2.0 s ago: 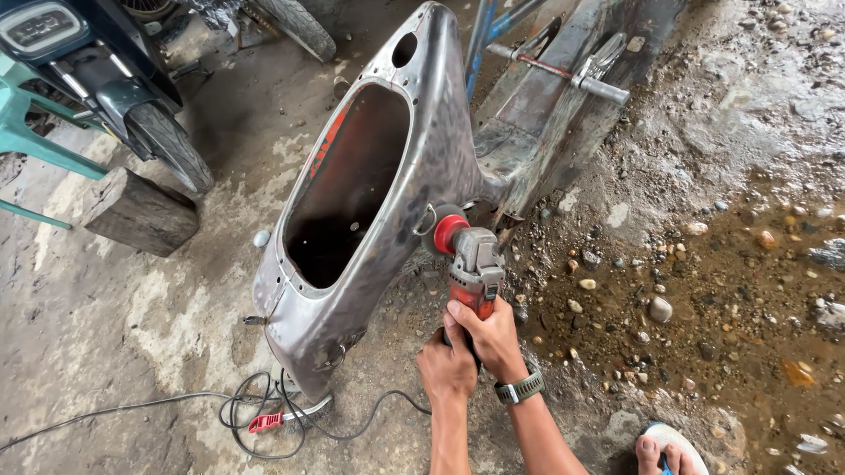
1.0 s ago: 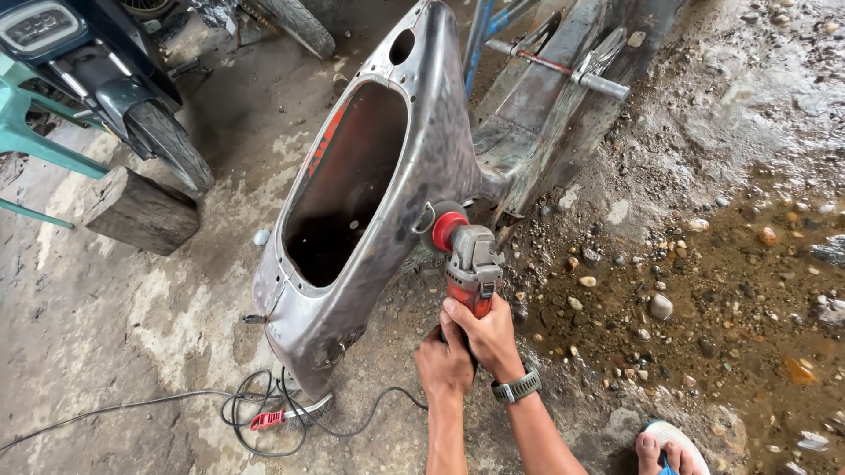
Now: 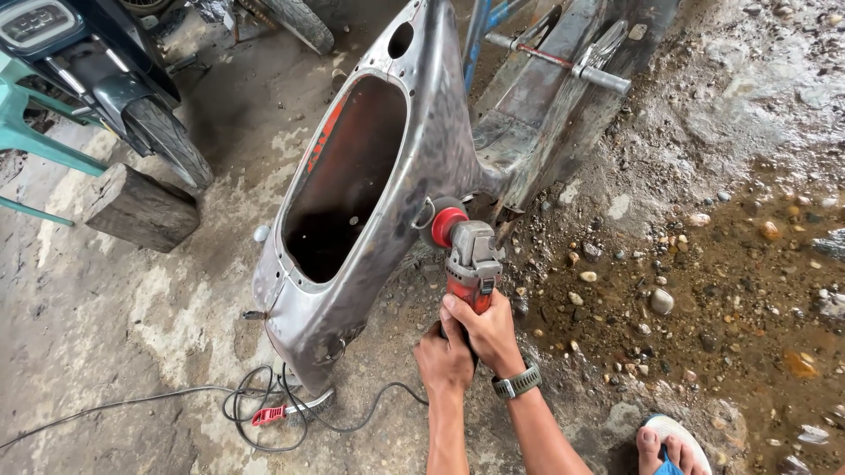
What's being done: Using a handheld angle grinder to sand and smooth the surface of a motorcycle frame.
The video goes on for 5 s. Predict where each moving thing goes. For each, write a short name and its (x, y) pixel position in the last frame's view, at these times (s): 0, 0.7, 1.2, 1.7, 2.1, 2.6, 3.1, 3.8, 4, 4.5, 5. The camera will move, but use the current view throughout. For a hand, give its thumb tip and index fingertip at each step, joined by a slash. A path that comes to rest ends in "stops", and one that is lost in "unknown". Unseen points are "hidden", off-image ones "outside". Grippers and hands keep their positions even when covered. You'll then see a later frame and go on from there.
red and grey angle grinder: (470, 265) (471, 265) (471, 264) (469, 266) (469, 266) (470, 265) (471, 264) (475, 260) (476, 260) (478, 254) (481, 249)
left hand: (448, 311)/(469, 337) (449, 310)/(470, 336) (449, 310)/(469, 336) (445, 313)/(467, 337) (447, 313)/(467, 337) (448, 312)/(467, 334) (453, 310)/(467, 337) (456, 306)/(471, 333) (457, 306)/(472, 334) (460, 300)/(474, 327) (461, 296)/(475, 323)
right hand: (446, 301)/(452, 298) (446, 300)/(452, 297) (447, 301)/(453, 298) (445, 303)/(450, 298) (446, 303)/(451, 297) (446, 303)/(452, 297) (440, 298)/(452, 299) (445, 292)/(457, 296) (444, 292)/(457, 296) (447, 286)/(459, 290) (451, 279)/(464, 285)

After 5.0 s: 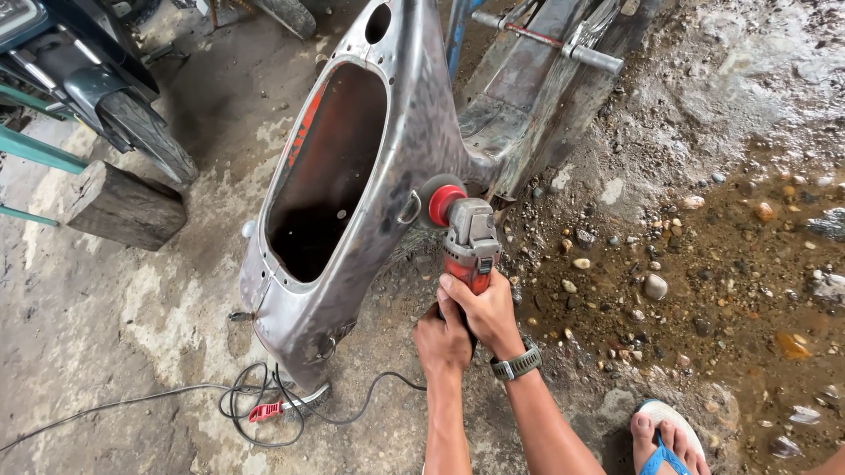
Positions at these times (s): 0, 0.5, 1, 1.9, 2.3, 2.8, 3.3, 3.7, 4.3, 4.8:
red and grey angle grinder: (469, 244) (481, 245) (539, 267) (407, 293) (428, 289) (536, 250) (562, 219) (532, 227) (578, 393) hidden
black power cord: (327, 420) (327, 420) (327, 420) (327, 420) (327, 420) (327, 420) (327, 420) (327, 420) outside outside
left hand: (449, 293)/(465, 319) (465, 293)/(476, 325) (507, 305)/(497, 337) (366, 348)/(360, 350) (396, 346)/(389, 355) (496, 296)/(483, 315) (509, 275)/(517, 294) (469, 305)/(507, 397) outside outside
right hand: (437, 278)/(452, 282) (449, 277)/(460, 280) (515, 292)/(500, 292) (387, 329)/(374, 334) (413, 325)/(401, 324) (505, 281)/(491, 286) (606, 240)/(537, 243) (543, 258)/(493, 304) (518, 408)/(543, 412) unknown

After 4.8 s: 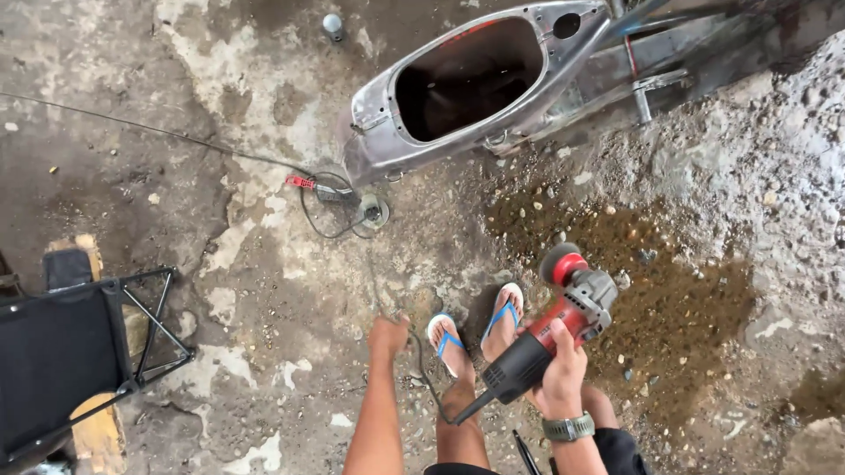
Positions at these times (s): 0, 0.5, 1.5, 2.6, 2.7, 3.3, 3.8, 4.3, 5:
red and grey angle grinder: (561, 323) (624, 323) (751, 245) (636, 46) (625, 53) (570, 123) (550, 160) (561, 151) (561, 167)
black power cord: (376, 301) (407, 314) (403, 332) (441, 219) (426, 218) stops
left hand: (407, 317)/(404, 334) (437, 303)/(445, 310) (425, 350)/(400, 332) (470, 211)/(466, 208) (474, 177)/(468, 187) (556, 175)/(569, 148) (543, 194)/(568, 182) (559, 178)/(574, 165) (559, 198)/(578, 187)
right hand: (553, 322)/(550, 317) (609, 326)/(601, 321) (723, 254)/(715, 252) (633, 68)/(616, 66) (624, 71)/(610, 56) (561, 150)/(585, 147) (553, 176)/(566, 170) (567, 181)/(583, 173) (572, 187)/(588, 180)

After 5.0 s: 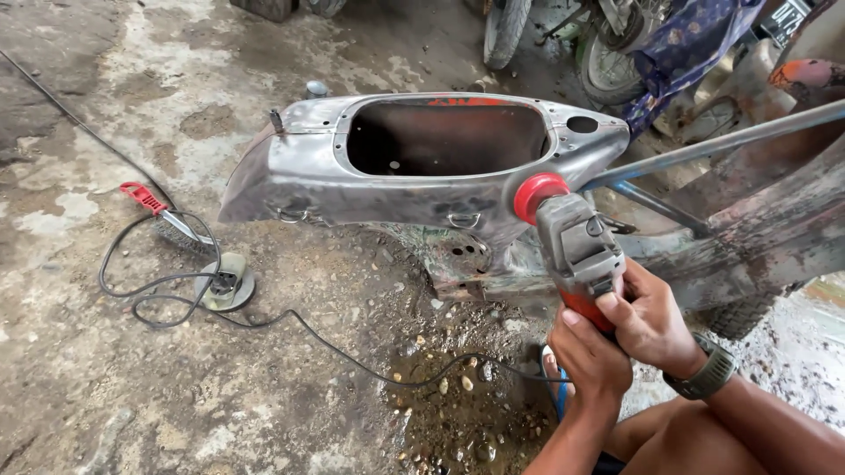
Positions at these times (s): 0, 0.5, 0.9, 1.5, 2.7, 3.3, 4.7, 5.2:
red and grey angle grinder: (581, 260) (551, 261) (530, 270) (543, 252) (575, 228) (434, 256) (435, 253) (442, 255)
left hand: (570, 311)/(596, 313) (573, 307)/(571, 294) (568, 302)/(577, 293) (536, 293)/(568, 294) (516, 218)/(469, 224) (378, 264)/(356, 254) (380, 259)/(353, 240) (388, 260)/(357, 243)
right hand: (602, 293)/(619, 302) (566, 292)/(572, 274) (531, 315)/(544, 262) (542, 300)/(560, 261) (541, 213)/(525, 206) (414, 236)/(411, 231) (451, 243)/(436, 234) (459, 244)/(444, 234)

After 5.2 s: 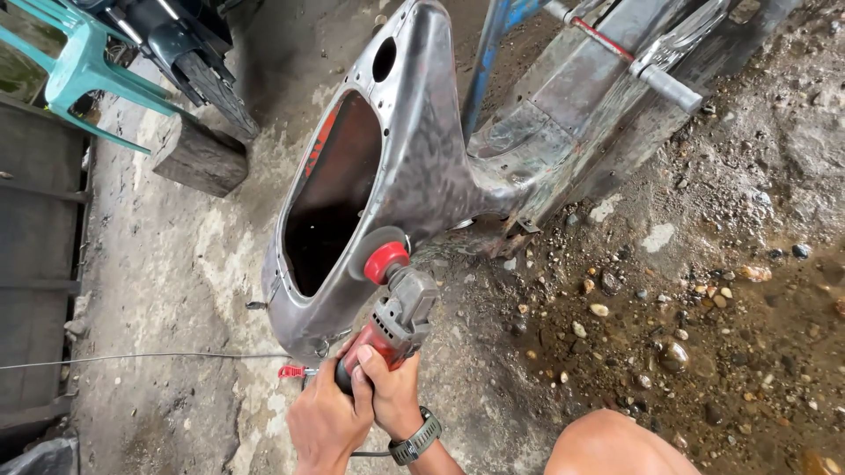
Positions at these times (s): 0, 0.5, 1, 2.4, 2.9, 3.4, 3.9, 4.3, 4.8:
red and grey angle grinder: (392, 325) (396, 323) (391, 326) (394, 325) (394, 325) (377, 339) stops
left hand: (362, 368)/(343, 366) (365, 367)/(346, 368) (361, 371)/(342, 371) (365, 369)/(344, 370) (364, 369)/(345, 370) (348, 387)/(330, 384) stops
right hand: (360, 348)/(353, 340) (363, 347)/(355, 343) (359, 353)/(349, 352) (364, 349)/(353, 350) (365, 349)/(353, 351) (350, 364)/(338, 367) (348, 366)/(335, 370) (352, 366)/(340, 365) (358, 364)/(345, 362)

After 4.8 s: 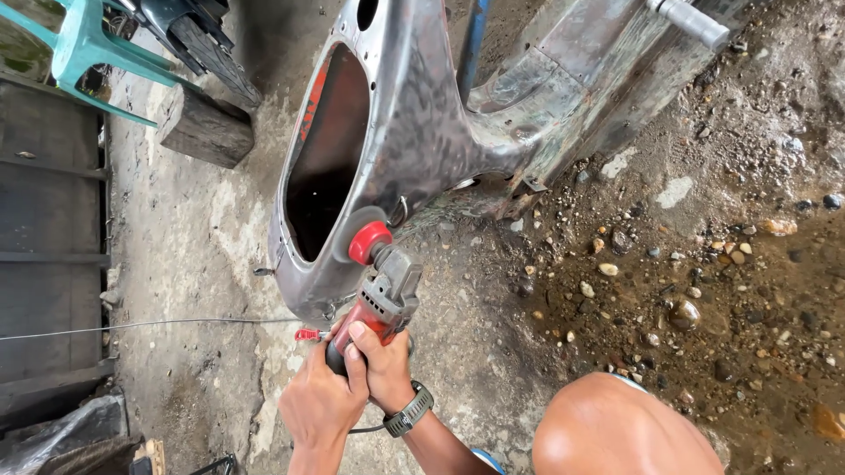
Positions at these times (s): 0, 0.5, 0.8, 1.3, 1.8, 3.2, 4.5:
red and grey angle grinder: (380, 303) (382, 302) (384, 301) (386, 299) (389, 296) (397, 288) (397, 288)
left hand: (353, 347)/(331, 351) (354, 351)/(326, 352) (356, 352)/(328, 353) (357, 350)/(328, 350) (360, 346)/(329, 346) (367, 338)/(333, 334) (368, 339)/(336, 339)
right hand: (353, 326)/(342, 324) (358, 325)/(345, 326) (363, 324)/(349, 324) (365, 322)/(352, 321) (371, 318)/(356, 320) (380, 309)/(364, 309) (379, 310)/(364, 310)

